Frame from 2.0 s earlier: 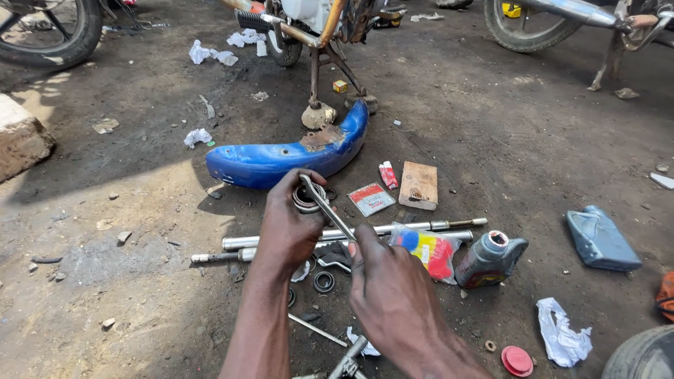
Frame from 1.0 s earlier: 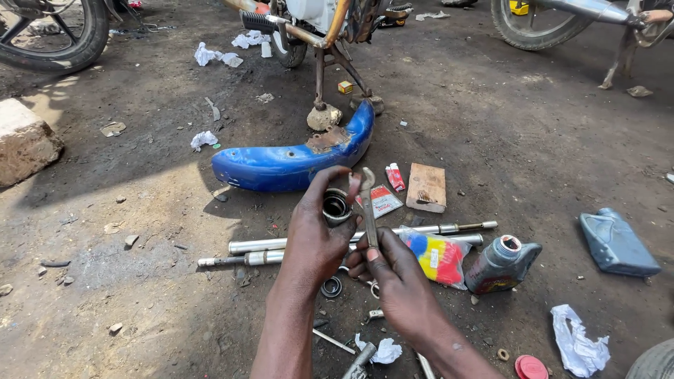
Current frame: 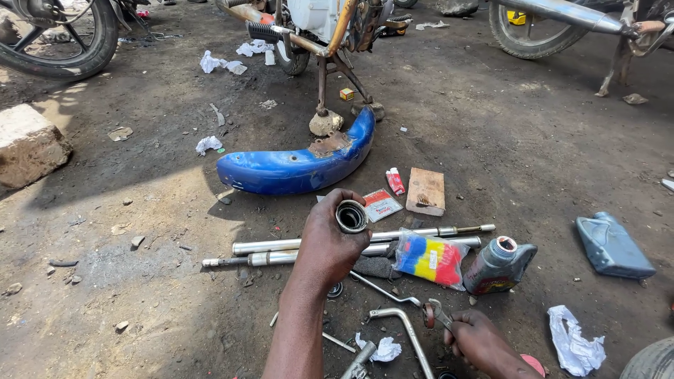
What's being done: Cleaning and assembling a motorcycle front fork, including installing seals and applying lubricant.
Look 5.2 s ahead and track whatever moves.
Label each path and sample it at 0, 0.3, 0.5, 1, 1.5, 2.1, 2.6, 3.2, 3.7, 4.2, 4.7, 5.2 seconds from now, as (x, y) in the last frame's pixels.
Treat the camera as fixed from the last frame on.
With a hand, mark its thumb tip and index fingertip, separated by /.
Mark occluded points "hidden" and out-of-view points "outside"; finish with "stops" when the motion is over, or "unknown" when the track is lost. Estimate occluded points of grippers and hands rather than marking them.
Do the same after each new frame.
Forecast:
grey fork outer tube: (351, 217) (347, 215) (346, 215) (343, 215) (349, 217) (351, 218) (349, 219) (346, 213) (343, 220) (345, 219) (341, 213) (322, 210)
open-ended combination spanner: (442, 318) (445, 335) (462, 340) (451, 349) (436, 360) stops
brown worn oil seal: (429, 314) (429, 314) (429, 314) (429, 314) (429, 314) (376, 331) (363, 330) (349, 271) (330, 196) (330, 199) (337, 200) (320, 209)
left hand: (364, 234)/(364, 208) (363, 233)/(360, 206) (362, 232)/(359, 205) (359, 232)/(355, 205) (366, 233)/(359, 208) (368, 235)/(363, 207) (365, 235)/(360, 209) (365, 231)/(357, 204) (370, 232)/(361, 203) (350, 232)/(365, 202) (355, 227)/(363, 196) (333, 189)/(337, 193)
right hand: (455, 325)/(446, 342) (427, 341)/(425, 331) (446, 347)/(452, 340) (381, 361)/(384, 324) (416, 314)/(405, 311) (387, 341)/(377, 319) (391, 318)/(391, 313) (380, 328)/(371, 313) (366, 211)/(367, 203) (344, 228)/(344, 200) (355, 212)/(347, 188) (384, 215)/(371, 208)

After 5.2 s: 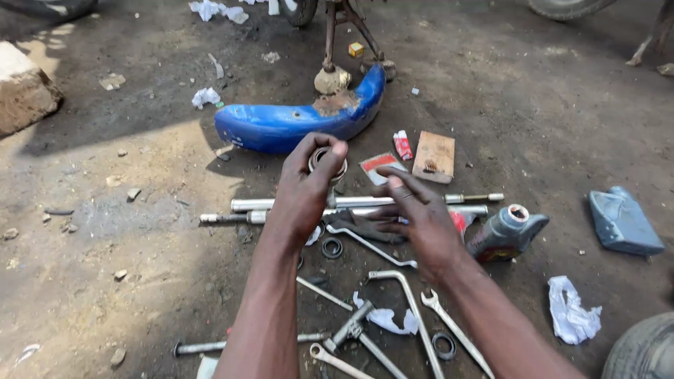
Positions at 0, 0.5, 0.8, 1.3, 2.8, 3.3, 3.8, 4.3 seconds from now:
grey fork outer tube: (326, 168) (338, 163) (349, 178) (339, 176) (352, 179) (354, 184) (362, 188) (355, 184)
L-shaped socket wrench: (416, 314) (415, 299) (449, 190) (392, 98) (512, 42) outside (502, 69) (368, 200)
brown worn oil seal: (327, 162) (340, 160) (352, 171) (340, 169) (353, 174) (356, 178) (365, 182) (360, 176)
left hand: (340, 145)/(343, 151) (372, 141)/(340, 150) (378, 182)/(358, 168) (376, 181)/(352, 175) (384, 189)/(362, 182) (386, 193)/(366, 186) (390, 199)/(374, 187) (383, 194)/(367, 183)
right hand: (392, 179)/(378, 170) (420, 338)/(433, 325) (448, 213)/(440, 228) (409, 160)/(390, 106) (505, 100)/(517, 7) (600, 43)/outside (486, 156)/(455, 194) (389, 240)/(378, 205)

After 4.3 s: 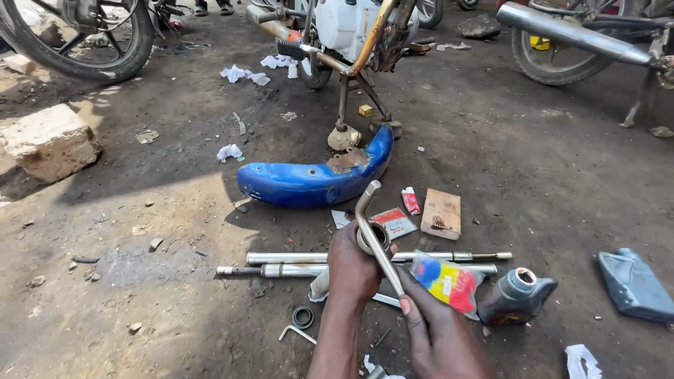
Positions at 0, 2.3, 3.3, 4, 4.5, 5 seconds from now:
grey fork outer tube: (370, 241) (379, 256) (383, 249) (376, 235) (381, 243) (380, 249)
open-ended combination spanner: hidden hidden (420, 268) (398, 258) (424, 307) hidden
L-shaped socket wrench: (383, 260) (426, 368) stops
brown worn oil seal: (375, 235) (382, 252) (387, 245) (378, 230) (437, 270) hidden
left hand: (396, 251)/(381, 240) (401, 267)/(392, 257) (411, 264)/(405, 240) (394, 248)/(395, 234) (398, 255)/(399, 233) (400, 263)/(395, 245)

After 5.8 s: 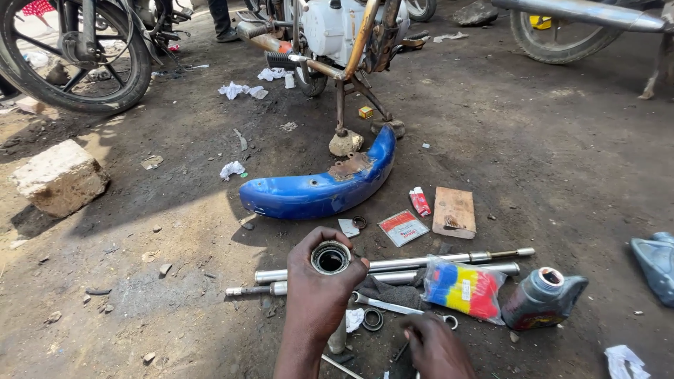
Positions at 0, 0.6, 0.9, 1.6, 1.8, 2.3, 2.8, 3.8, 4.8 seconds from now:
grey fork outer tube: (331, 260) (322, 261) (320, 272) (322, 263) (335, 263) (347, 252) (350, 250) (399, 277) (377, 260)
left hand: (366, 261)/(350, 252) (357, 264)/(341, 251) (355, 273)/(339, 257) (358, 266)/(341, 249) (368, 268)/(353, 251) (378, 261)/(364, 240) (381, 260)/(372, 238) (428, 288)/(427, 265) (411, 291)/(396, 257)
right hand: (407, 333)/(400, 331) (359, 315)/(354, 321) (355, 302)/(359, 318) (363, 314)/(365, 303) (363, 310)/(364, 311) (366, 296)/(370, 299) (400, 279)/(401, 275) (412, 264)/(407, 262) (385, 265)/(383, 247)

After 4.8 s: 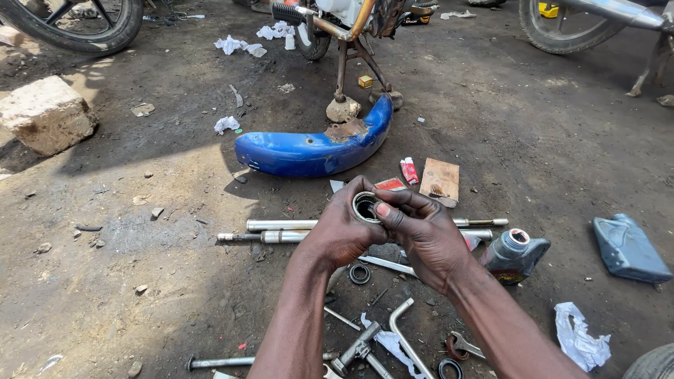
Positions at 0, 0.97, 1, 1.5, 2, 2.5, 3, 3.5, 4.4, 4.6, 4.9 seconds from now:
grey fork outer tube: (365, 208) (367, 207) (367, 208) (385, 214) (387, 211) (390, 213) (385, 214) (373, 208) (365, 204) (360, 199) (350, 200)
left hand: (394, 237)/(383, 207) (388, 234)/(382, 205) (388, 235)/(382, 205) (405, 243)/(412, 211) (396, 240)/(400, 208) (412, 240)/(413, 211) (398, 246)/(398, 215) (387, 243)/(387, 209) (387, 234)/(386, 201) (384, 218)/(385, 193) (371, 215)/(374, 191)
right hand: (374, 207)/(373, 192) (372, 201)/(375, 193) (370, 200)/(375, 192) (373, 211)/(384, 194) (399, 208)/(395, 199) (393, 203)/(401, 211) (383, 201)/(401, 211) (369, 199)/(389, 206) (382, 200)/(371, 193) (379, 199)/(362, 187) (368, 195)/(352, 188)

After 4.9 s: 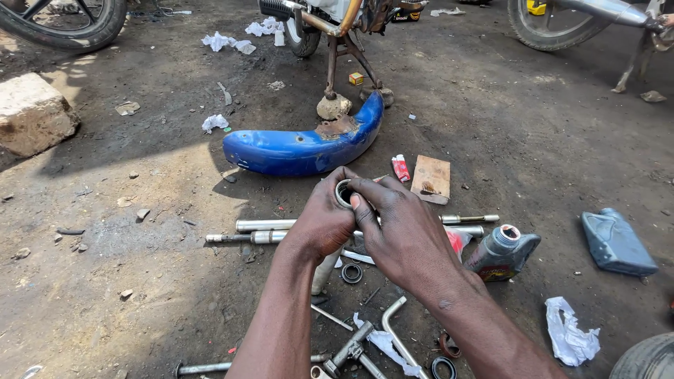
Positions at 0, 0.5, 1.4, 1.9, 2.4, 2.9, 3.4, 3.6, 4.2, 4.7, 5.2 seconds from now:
grey fork outer tube: (341, 200) (341, 226) (338, 227) (332, 228) (345, 209) (346, 208) (349, 206) (349, 208) (377, 258) (300, 279) (287, 300)
left hand: (363, 214)/(366, 191) (364, 216)/(369, 190) (360, 216)/(366, 190) (357, 223)/(351, 184) (362, 235)/(350, 196) (361, 235)/(349, 197) (366, 234)/(359, 196) (367, 234)/(360, 197) (327, 242)/(312, 230) (253, 317)/(250, 308) (275, 321)/(276, 305)
right hand: (360, 195)/(344, 188) (363, 199)/(347, 176) (365, 204)/(347, 182) (361, 214)/(337, 194) (361, 228)/(355, 214) (359, 227)/(353, 217) (366, 223)/(353, 217) (365, 221)/(355, 215) (412, 225)/(423, 223) (350, 281)/(357, 276) (370, 318)/(358, 285)

